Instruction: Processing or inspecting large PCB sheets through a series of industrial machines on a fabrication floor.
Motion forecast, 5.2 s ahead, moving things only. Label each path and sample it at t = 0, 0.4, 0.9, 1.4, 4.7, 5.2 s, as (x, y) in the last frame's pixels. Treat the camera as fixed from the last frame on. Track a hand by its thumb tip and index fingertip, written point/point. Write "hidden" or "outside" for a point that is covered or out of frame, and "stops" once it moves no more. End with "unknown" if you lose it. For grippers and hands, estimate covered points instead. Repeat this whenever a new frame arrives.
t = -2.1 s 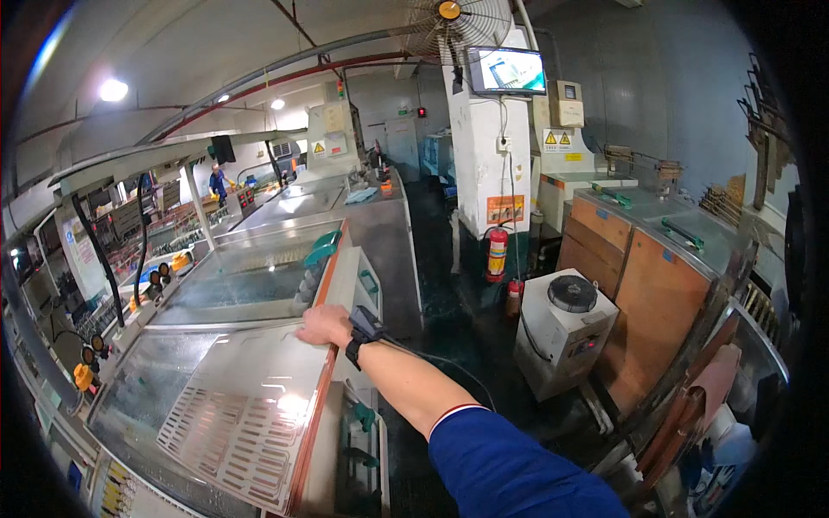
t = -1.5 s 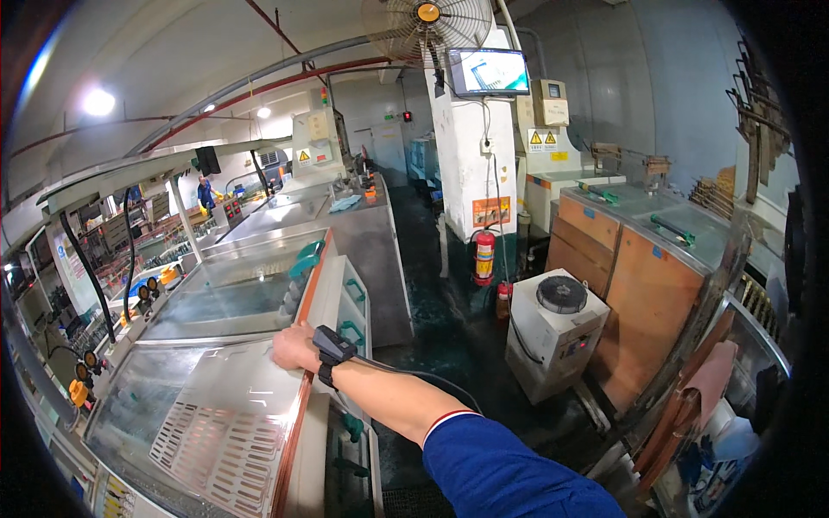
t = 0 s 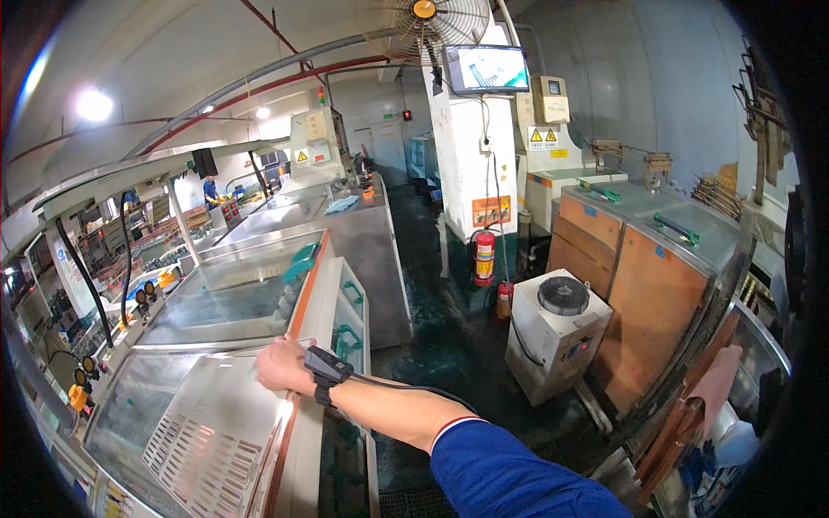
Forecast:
white PCB sheet with copper traces: (215, 431) (220, 448) (214, 462) (203, 476) (179, 495) (186, 497)
right hand: (262, 378)/(274, 368) (270, 356)/(284, 349) (273, 355)/(291, 339) (278, 352)/(287, 339) unknown

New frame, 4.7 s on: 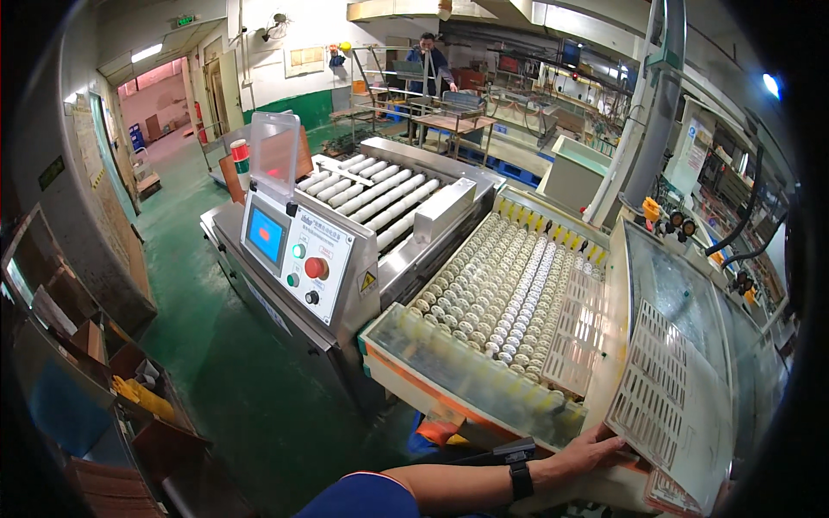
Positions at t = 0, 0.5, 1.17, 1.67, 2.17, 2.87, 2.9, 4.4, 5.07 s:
white PCB sheet with copper traces: (676, 395) (672, 401) (609, 303) (528, 269) (526, 284) (535, 291) (537, 291) (618, 326) (618, 326)
left hand: (624, 436)/(632, 428) (620, 416)/(625, 411) (500, 295)/(508, 288) (448, 263)/(452, 259) (445, 283)/(445, 283) (483, 313)/(477, 294) (487, 317)/(482, 297) (627, 459)/(655, 433) (639, 472)/(666, 448)

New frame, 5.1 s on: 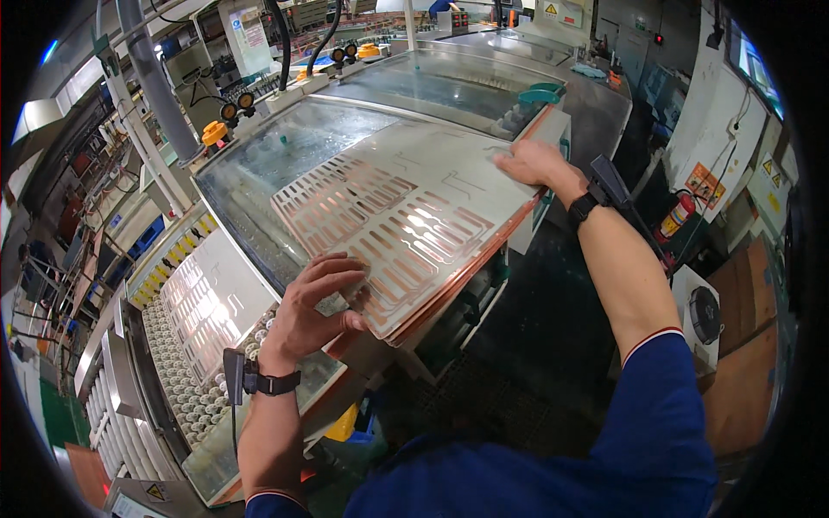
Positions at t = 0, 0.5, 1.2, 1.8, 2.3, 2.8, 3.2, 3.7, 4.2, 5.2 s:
white PCB sheet with copper traces: (408, 214) (383, 210) (383, 210) (380, 212) (391, 218) (377, 225) (371, 226) (367, 226) (365, 222) (171, 339)
left hand: (371, 328)/(364, 276) (280, 338)/(283, 319) (316, 342)/(283, 319) (318, 346)/(297, 334) (327, 355)/(322, 341) (330, 361)/(314, 335) (316, 336)/(315, 312) (315, 333)/(316, 312) (300, 329)/(300, 302) (148, 422)/(144, 411)

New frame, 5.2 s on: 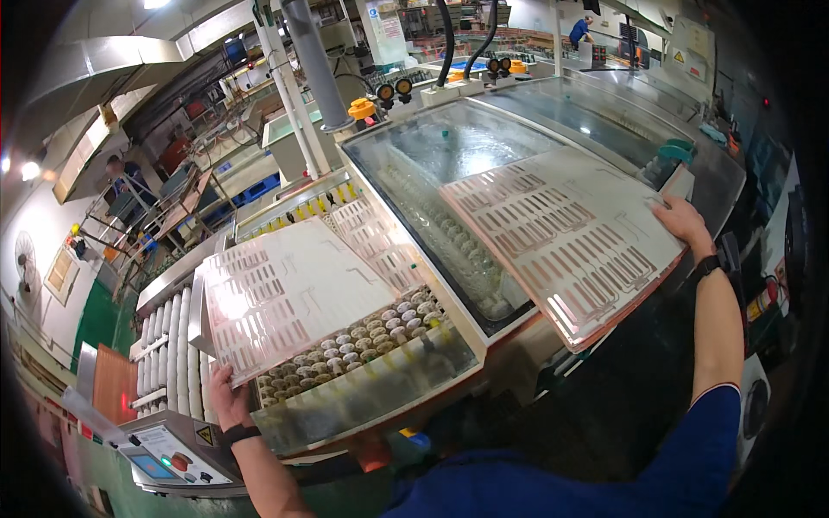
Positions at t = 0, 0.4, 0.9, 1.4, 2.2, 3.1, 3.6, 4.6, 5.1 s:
white PCB sheet with copper traces: (288, 293) (304, 308) (308, 306) (320, 303) (390, 278) stops
left hand: (226, 366)/(225, 353) (241, 379)/(244, 380) (244, 374)/(248, 373) (311, 366)/(290, 349) (443, 311)/(438, 293) (519, 312)/(505, 286) (557, 328)/(539, 301) (506, 295)/(503, 306) (438, 344)/(432, 343)

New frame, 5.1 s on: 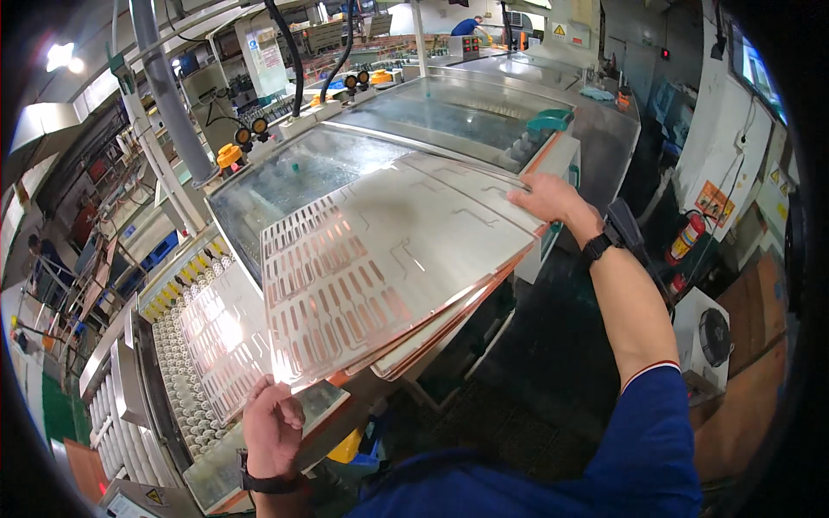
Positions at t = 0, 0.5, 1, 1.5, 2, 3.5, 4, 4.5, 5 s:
white PCB sheet with copper traces: (386, 259) (354, 263) (355, 261) (355, 261) (345, 258) (342, 257) (329, 258) (200, 310) (187, 341)
white PCB sheet with copper traces: (421, 334) (421, 334) (415, 310) (438, 310) (412, 252) stops
left hand: (281, 386)/(276, 386) (286, 376)/(290, 364) (343, 354)/(363, 347) (347, 356)/(373, 356) (291, 358)/(292, 345) (307, 342)/(309, 328) (291, 342)/(289, 322) (169, 397)/(165, 384) (165, 410)/(164, 405)
right hand: (512, 194)/(527, 186) (518, 191)/(526, 187) (521, 187)/(529, 185) (522, 186)/(528, 183) (523, 188)/(529, 184) (524, 188)/(530, 184) (522, 188)/(531, 184) (528, 188)/(533, 183) (531, 188)/(538, 184)

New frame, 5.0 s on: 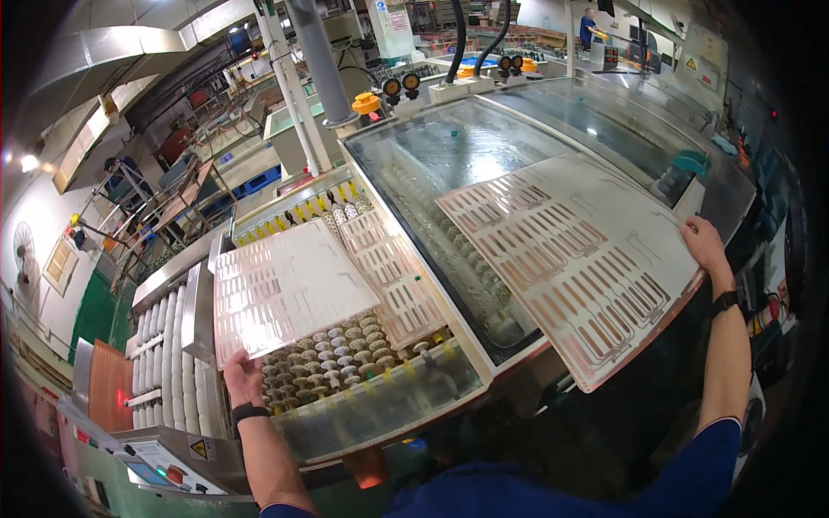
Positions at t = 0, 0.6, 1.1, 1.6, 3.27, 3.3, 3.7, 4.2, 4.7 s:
white PCB sheet with copper traces: (290, 285) (298, 290) (314, 288) (321, 291) hidden hidden hidden hidden hidden
white PCB sheet with copper traces: (576, 259) (576, 259) (576, 259) (576, 259) (490, 249) (495, 242) (507, 238) (514, 235) (518, 236)
left hand: (238, 351)/(239, 344) (257, 363)/(257, 360) (266, 362)/(275, 366) (360, 339)/(365, 333) (407, 347)/(414, 343) (406, 351)/(412, 349) (417, 356)/(418, 332) (423, 353)/(422, 337) (423, 338)/(426, 347)
right hand: (685, 229)/(688, 225) (686, 228)/(688, 224) (689, 230)/(692, 227) (682, 228)/(683, 223) (663, 231)/(669, 230) (659, 230)/(665, 231) (667, 227)/(676, 236) stops

